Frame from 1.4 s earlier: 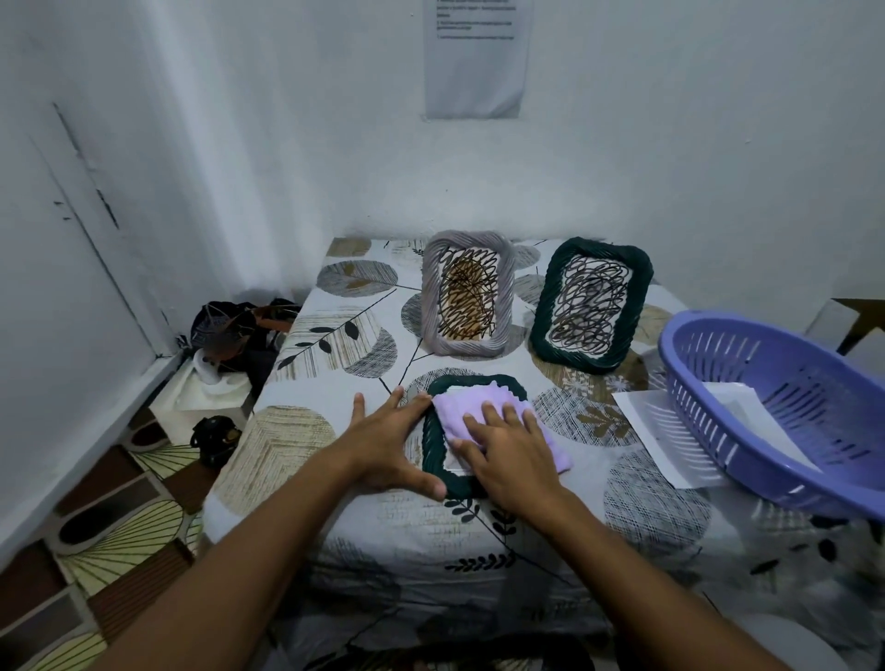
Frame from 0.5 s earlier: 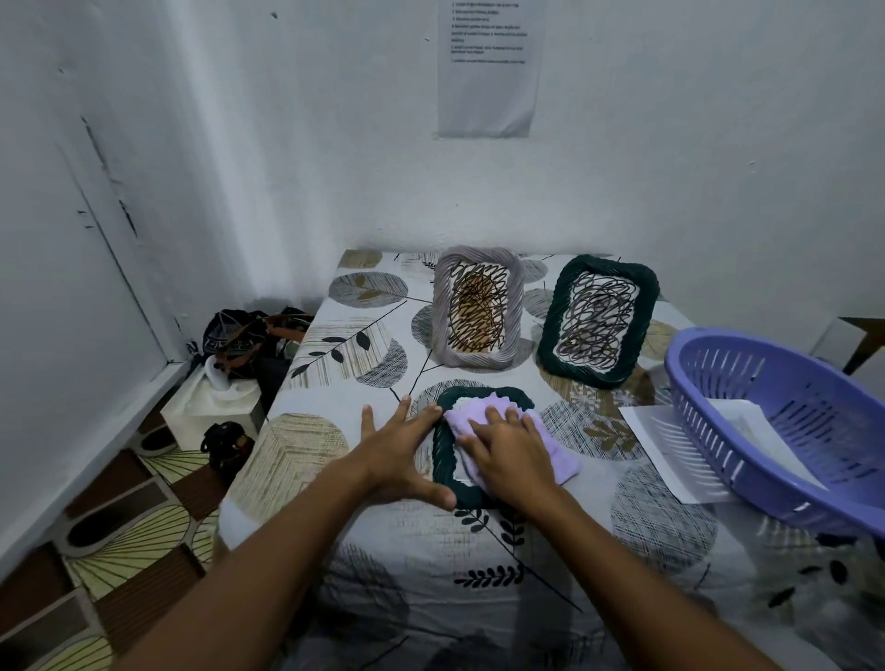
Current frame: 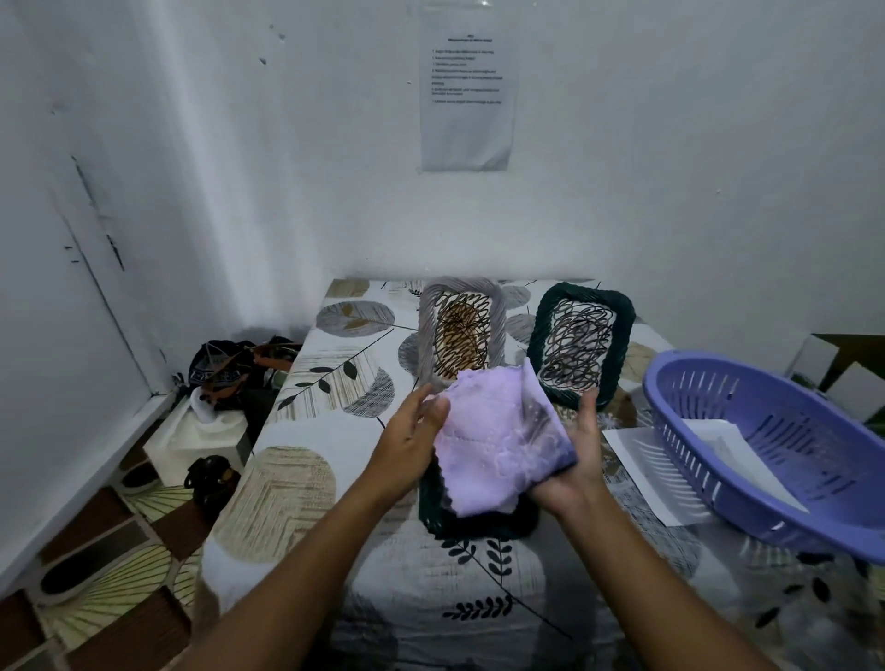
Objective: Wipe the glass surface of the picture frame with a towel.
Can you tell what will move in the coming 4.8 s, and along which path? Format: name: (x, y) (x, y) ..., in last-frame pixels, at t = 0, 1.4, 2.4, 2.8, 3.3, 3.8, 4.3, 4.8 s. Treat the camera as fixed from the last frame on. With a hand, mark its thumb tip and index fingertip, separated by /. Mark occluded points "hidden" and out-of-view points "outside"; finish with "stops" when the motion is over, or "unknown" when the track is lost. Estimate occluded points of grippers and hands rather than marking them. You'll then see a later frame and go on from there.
lilac towel: (498, 437) (312, 487) (307, 482) stops
green frame with rose picture: (477, 487) (477, 487) (477, 471) (476, 424) (454, 415) (338, 340) (339, 342) (342, 350)
left hand: (449, 403)/(445, 385) (290, 470)/(279, 459) (433, 451)/(436, 438) (418, 410)/(421, 409) (406, 387)/(429, 389) (295, 325)/(320, 323) (292, 327)/(329, 328) (295, 333)/(325, 335)
right hand: (583, 377)/(496, 380) (352, 476)/(373, 468) (520, 457)/(516, 459) (527, 436)/(521, 402) (508, 425)/(501, 392) (401, 374)/(387, 352) (390, 387)/(382, 351) (391, 393)/(391, 358)

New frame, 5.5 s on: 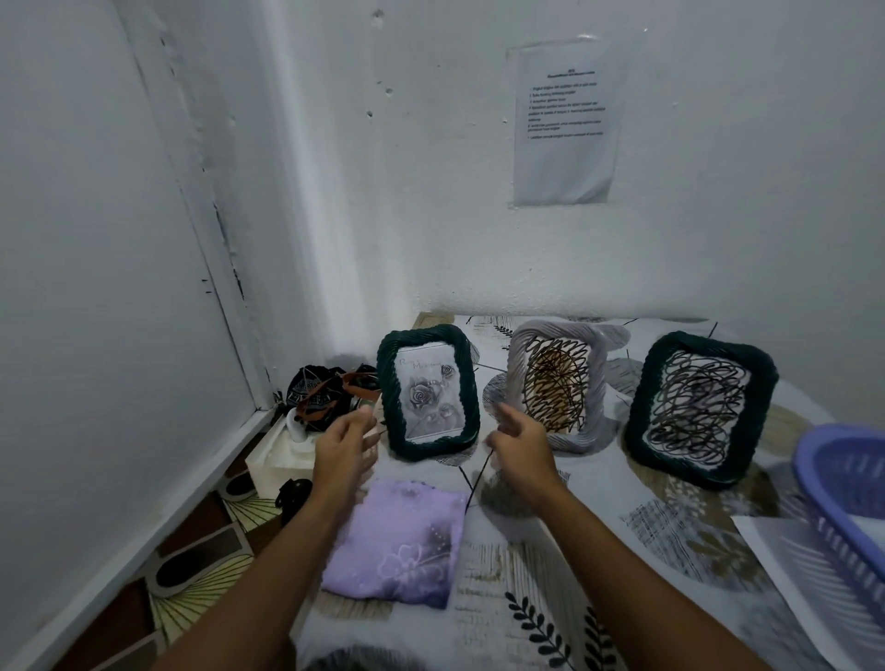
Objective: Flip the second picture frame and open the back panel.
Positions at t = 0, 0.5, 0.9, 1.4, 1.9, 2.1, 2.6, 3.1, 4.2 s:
grey picture frame: (556, 385) (556, 385) (560, 383) (556, 411) (578, 495) (560, 465) (594, 551) (565, 556) (555, 557)
brown cardboard back panel: hidden hidden hidden hidden hidden hidden (593, 544) (561, 547) (554, 551)
cream paper with orange picture: (556, 385) (556, 385) (560, 383) (555, 411) hidden hidden hidden hidden hidden
left hand: (366, 408)/(377, 411) (478, 406)/(487, 415) (530, 376)/(495, 363) (501, 415)/(516, 424) (567, 443)/(546, 434) (580, 464)/(544, 445) (519, 505)/(525, 487) (490, 518)/(500, 513) (517, 479)/(503, 489)
right hand: (488, 436)/(499, 400) (588, 457)/(597, 420) (583, 410)/(586, 382) (611, 448)/(610, 412) (585, 507)/(568, 480) (584, 523)/(565, 503) (668, 472)/(656, 458) (631, 550)/(623, 555) (588, 486)/(597, 500)

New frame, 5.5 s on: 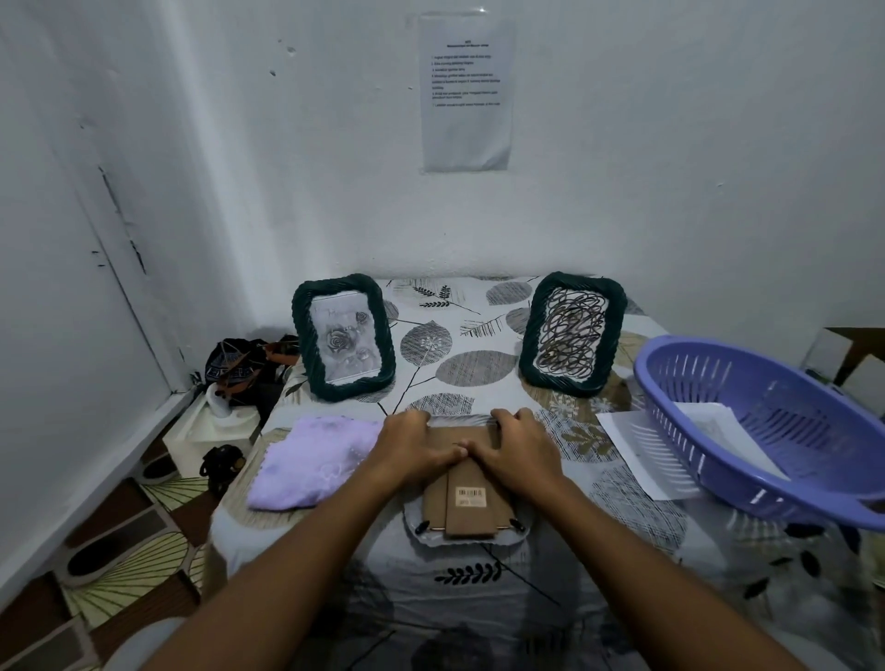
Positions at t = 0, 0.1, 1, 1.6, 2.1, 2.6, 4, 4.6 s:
grey picture frame: (466, 483) (466, 482) (467, 482) (466, 482) (466, 481) (456, 459) (450, 452) (450, 452)
brown cardboard back panel: (466, 480) (467, 481) (467, 480) (466, 480) (466, 480) (455, 458) (447, 437) (448, 431)
left hand: (467, 447)/(434, 442) (472, 453)/(437, 439) (429, 525)/(402, 488) (418, 523)/(406, 493) (399, 479)/(403, 481) (392, 409)/(400, 434) (437, 412)/(424, 417) (441, 441)/(424, 413)
right hand: (464, 435)/(492, 415) (466, 438)/(492, 412) (518, 516)/(530, 512) (516, 520)/(527, 506) (516, 482)/(531, 485) (500, 449)/(511, 450) (464, 441)/(457, 429) (458, 428)/(476, 414)

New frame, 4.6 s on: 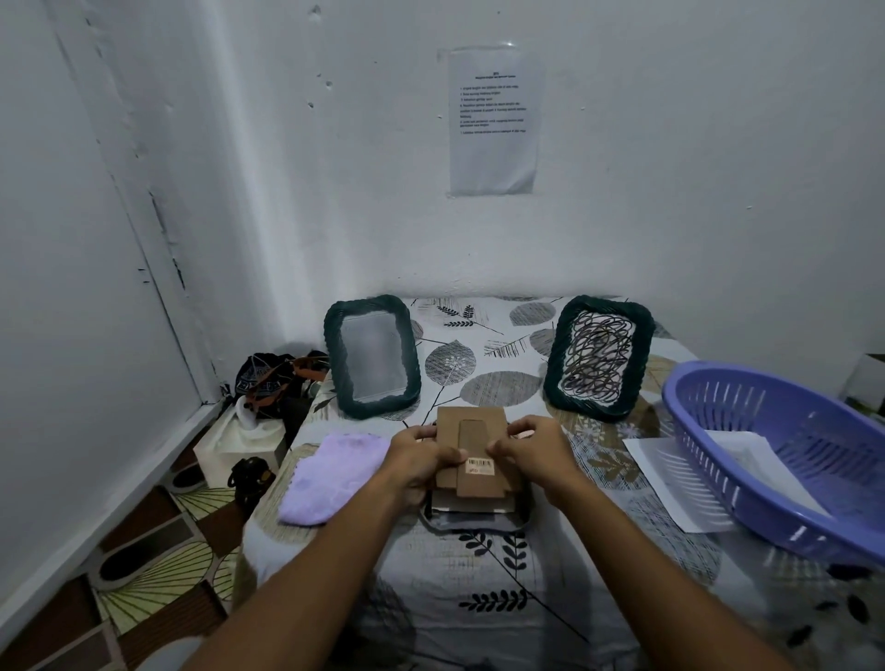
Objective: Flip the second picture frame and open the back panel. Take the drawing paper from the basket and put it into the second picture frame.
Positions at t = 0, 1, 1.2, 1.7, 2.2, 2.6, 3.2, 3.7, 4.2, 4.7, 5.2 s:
brown cardboard back panel: (474, 452) (580, 469) (575, 469) (569, 474) (580, 473) stops
cream paper with orange picture: hidden (474, 461) (474, 461) (474, 461) (474, 461) (469, 469) (468, 470) (476, 466) (482, 464) (514, 443) (626, 452)
purple plastic basket: (785, 459) (785, 459) (785, 459) (785, 459) (785, 459) (785, 459) (785, 459) (785, 459) (785, 459) (785, 459) (819, 461)
left hand: (467, 462)/(449, 433) (544, 529)/(532, 452) (542, 529)/(531, 452) (539, 529)/(529, 455) (502, 485)/(488, 425) (459, 474)/(440, 424) (466, 484)/(445, 421) (463, 481)/(442, 419) (461, 478)/(444, 419) (479, 437)/(464, 415) (584, 451)/(580, 426)
right hand: (483, 449)/(501, 436) (591, 472)/(594, 450) (584, 473)/(589, 453) (577, 476)/(602, 464) (524, 450)/(530, 450) (511, 464)/(509, 467) (491, 466)/(502, 462) (496, 468)/(505, 462) (506, 467)/(513, 461) (538, 442)/(541, 439) (691, 443)/(703, 450)

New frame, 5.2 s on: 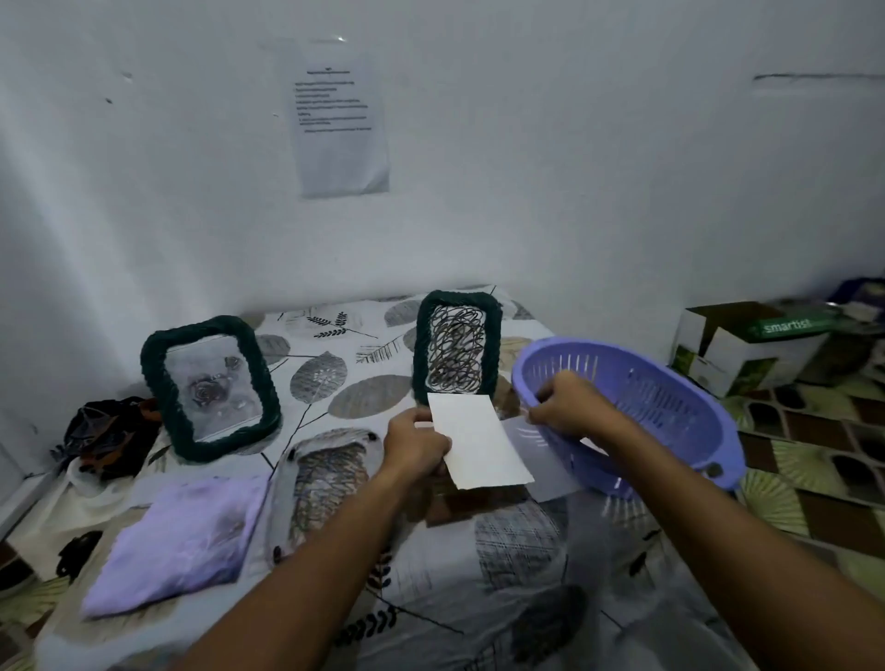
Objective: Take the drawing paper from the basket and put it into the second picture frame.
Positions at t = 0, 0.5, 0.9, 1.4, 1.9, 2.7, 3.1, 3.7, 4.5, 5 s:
cream paper with orange picture: (477, 440) (539, 450) (540, 456) (533, 461) stops
white drawing paper: (595, 444) (595, 444) (595, 444) (595, 444) (596, 430) (596, 385) (572, 373) (408, 408) (322, 491) (323, 493)
left hand: (443, 447)/(439, 422) (510, 451)/(508, 424) (517, 439)/(507, 422) (544, 401)/(523, 387) (544, 399)/(522, 387) (564, 343)/(581, 361) (557, 358)/(566, 354) (370, 407)/(376, 401) (312, 521)/(313, 466) (310, 517)/(311, 465)
right hand: (533, 418)/(543, 423) (529, 401)/(540, 408) (523, 413)/(536, 416) (609, 423)/(626, 410) (621, 442)/(636, 418) (589, 375)/(591, 380) (577, 360)/(565, 365) (446, 400)/(439, 390) (361, 475)/(356, 462) (359, 469)/(353, 447)

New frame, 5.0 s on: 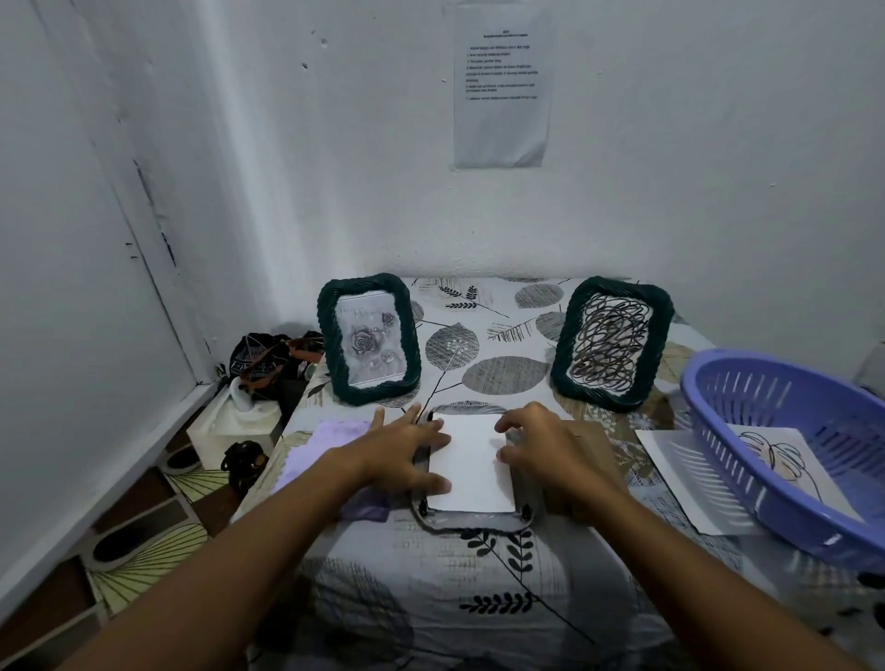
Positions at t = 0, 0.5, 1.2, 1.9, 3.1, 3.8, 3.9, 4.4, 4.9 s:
brown cardboard back panel: (581, 462) (581, 462) (581, 462) (581, 462) (595, 461) (544, 439) (522, 442) (480, 447) (476, 447)
left hand: (449, 481)/(449, 431) (442, 501)/(449, 436) (439, 500)/(447, 438) (440, 499)/(448, 436) (630, 511)/(586, 385) (472, 503)/(465, 441) (454, 516)/(453, 450) (442, 524)/(440, 481) (441, 522)/(436, 489)
right hand: (500, 446)/(494, 423) (499, 491)/(491, 441) (503, 496)/(489, 432) (502, 500)/(488, 435) (615, 456)/(609, 433) (558, 451)/(541, 424) (537, 451)/(521, 429) (496, 452)/(480, 433) (488, 454)/(475, 436)

